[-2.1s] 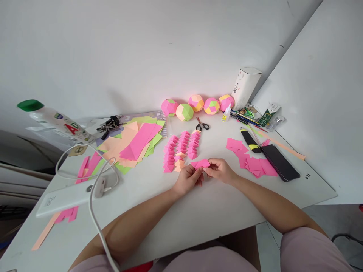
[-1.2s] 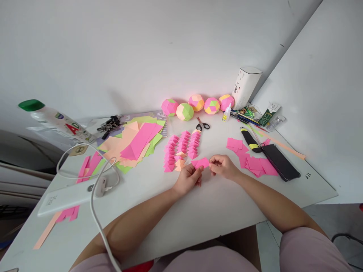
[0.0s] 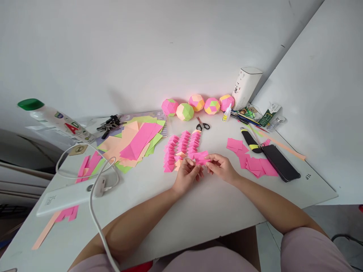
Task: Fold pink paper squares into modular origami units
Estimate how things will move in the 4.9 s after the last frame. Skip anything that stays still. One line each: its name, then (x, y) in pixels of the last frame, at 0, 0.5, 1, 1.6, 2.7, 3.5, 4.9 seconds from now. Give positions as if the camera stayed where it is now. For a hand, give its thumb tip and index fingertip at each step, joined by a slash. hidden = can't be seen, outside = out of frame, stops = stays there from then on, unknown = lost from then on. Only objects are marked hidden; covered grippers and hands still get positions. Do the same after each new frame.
pink origami paper square: (201, 158) (203, 161) (203, 169) (206, 171) (203, 166) (204, 167) (204, 169)
left hand: (200, 164)/(193, 166) (200, 167)/(202, 162) (198, 163)/(195, 166) (204, 172)/(205, 165) (203, 169)/(204, 160) (204, 169)/(207, 166) (203, 168)/(202, 162)
right hand: (207, 163)/(205, 159) (206, 164)/(206, 161) (206, 168)/(205, 168) (206, 169)/(210, 171) (206, 168)/(208, 170) (206, 167)/(206, 165) (205, 166)/(201, 164)

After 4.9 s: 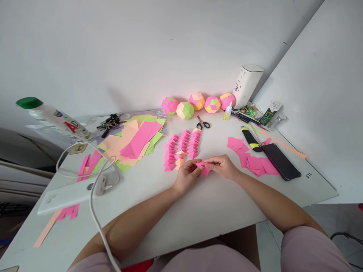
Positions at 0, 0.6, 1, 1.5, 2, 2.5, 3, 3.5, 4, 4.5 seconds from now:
left hand: (204, 167)/(202, 161) (203, 166)/(202, 164) (203, 166)/(202, 167) (199, 164)/(198, 168) (205, 168)/(203, 170) (200, 166)/(199, 169) (197, 160)/(198, 166) (198, 161)/(191, 163) (201, 167)/(200, 159) (203, 170)/(205, 160)
right hand: (205, 165)/(202, 163) (206, 166)/(203, 168) (206, 167)/(204, 169) (207, 166)/(206, 169) (206, 168)/(207, 170) (210, 166)/(211, 168) (206, 166)/(208, 166) (206, 166)/(206, 165) (205, 167)/(205, 161) (205, 168)/(209, 168)

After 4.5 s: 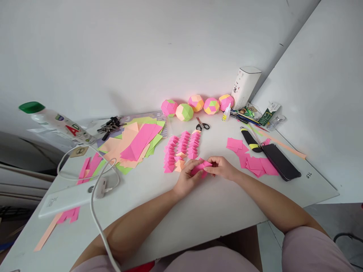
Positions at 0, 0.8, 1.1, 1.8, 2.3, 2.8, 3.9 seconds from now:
left hand: (202, 171)/(204, 161) (203, 169)/(203, 161) (203, 170)/(203, 161) (204, 169)/(206, 168) (204, 169)/(205, 171) stops

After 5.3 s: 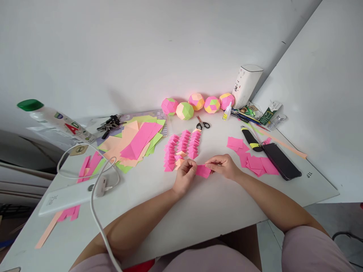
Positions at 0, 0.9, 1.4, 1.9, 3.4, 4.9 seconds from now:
left hand: (198, 164)/(197, 167) (200, 167)/(199, 170) (202, 168)/(200, 172) (198, 162)/(197, 165) (202, 167)/(197, 162) (203, 168)/(202, 162)
right hand: (207, 166)/(205, 167) (208, 167)/(209, 166) (208, 169)/(210, 171) (209, 160)/(211, 161) (207, 164)/(204, 162) (206, 166)/(202, 165)

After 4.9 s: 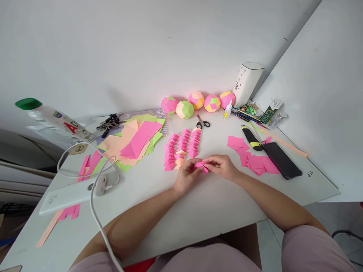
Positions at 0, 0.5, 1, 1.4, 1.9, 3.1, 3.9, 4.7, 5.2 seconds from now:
left hand: (203, 167)/(202, 161) (202, 167)/(199, 160) (203, 167)/(203, 164) (203, 166)/(204, 167) (202, 166)/(203, 165) (202, 166)/(204, 165) (201, 166)/(203, 166) (203, 166)/(203, 168) (204, 168)/(205, 171)
right hand: (206, 165)/(202, 164) (204, 169)/(201, 165) (206, 167)/(202, 166) (205, 165)/(202, 166) (205, 165)/(206, 165) (204, 165)/(208, 166) (204, 165)/(206, 167) (205, 167)/(208, 170) (206, 169)/(208, 171)

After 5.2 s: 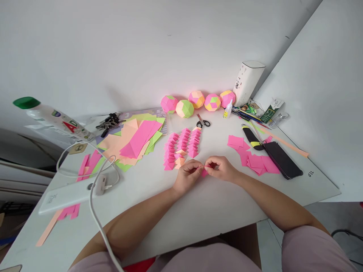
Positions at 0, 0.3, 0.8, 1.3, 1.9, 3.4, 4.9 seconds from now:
left hand: (204, 167)/(205, 170) (205, 168)/(207, 172) (204, 168)/(201, 170) (204, 167)/(198, 173) (204, 166)/(203, 168) (204, 167)/(203, 161) (204, 165)/(201, 165)
right hand: (207, 168)/(208, 171) (207, 170)/(211, 172) (207, 169)/(211, 171) (207, 168)/(212, 170) (206, 167)/(210, 170) (206, 163)/(204, 161) (206, 167)/(202, 166)

